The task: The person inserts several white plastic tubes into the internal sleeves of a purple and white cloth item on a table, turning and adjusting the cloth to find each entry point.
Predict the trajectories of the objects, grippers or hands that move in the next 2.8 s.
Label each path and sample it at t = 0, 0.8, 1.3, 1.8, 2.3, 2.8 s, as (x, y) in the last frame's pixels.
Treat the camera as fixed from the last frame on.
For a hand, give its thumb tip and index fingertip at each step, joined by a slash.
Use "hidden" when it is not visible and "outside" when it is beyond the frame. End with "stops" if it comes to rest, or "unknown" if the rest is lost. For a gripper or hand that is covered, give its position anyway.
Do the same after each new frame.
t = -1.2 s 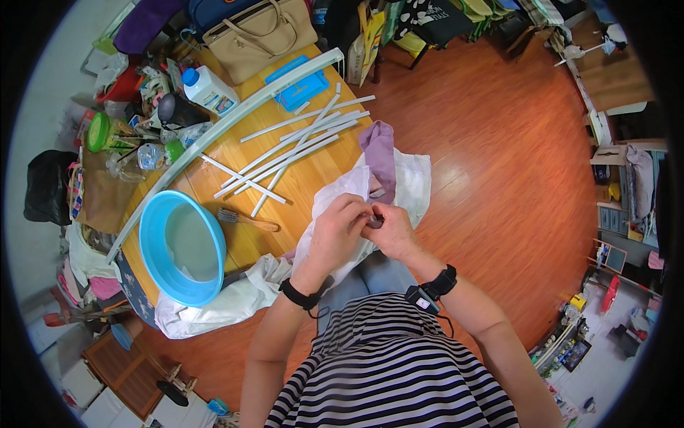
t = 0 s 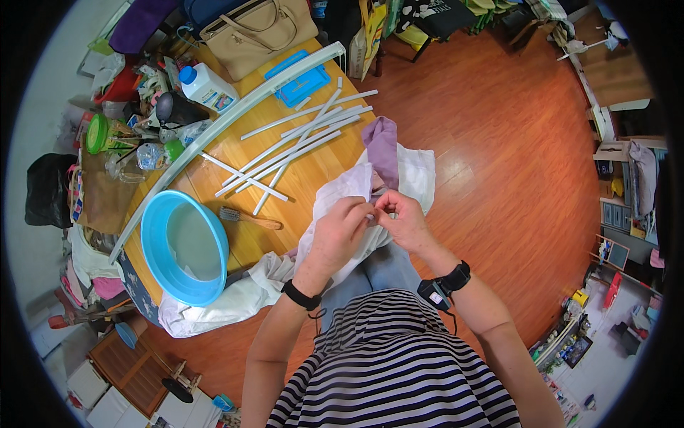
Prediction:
left hand: (365, 220)/(369, 211) (360, 227)/(351, 220) (365, 230)/(364, 228) (363, 232)/(364, 229) (369, 234)/(368, 233) (362, 241)/(358, 233)
right hand: (373, 212)/(376, 212) (379, 217)/(386, 208) (386, 217)/(390, 214) (385, 223)/(385, 220) (378, 233)/(380, 228) (408, 208)/(408, 205)

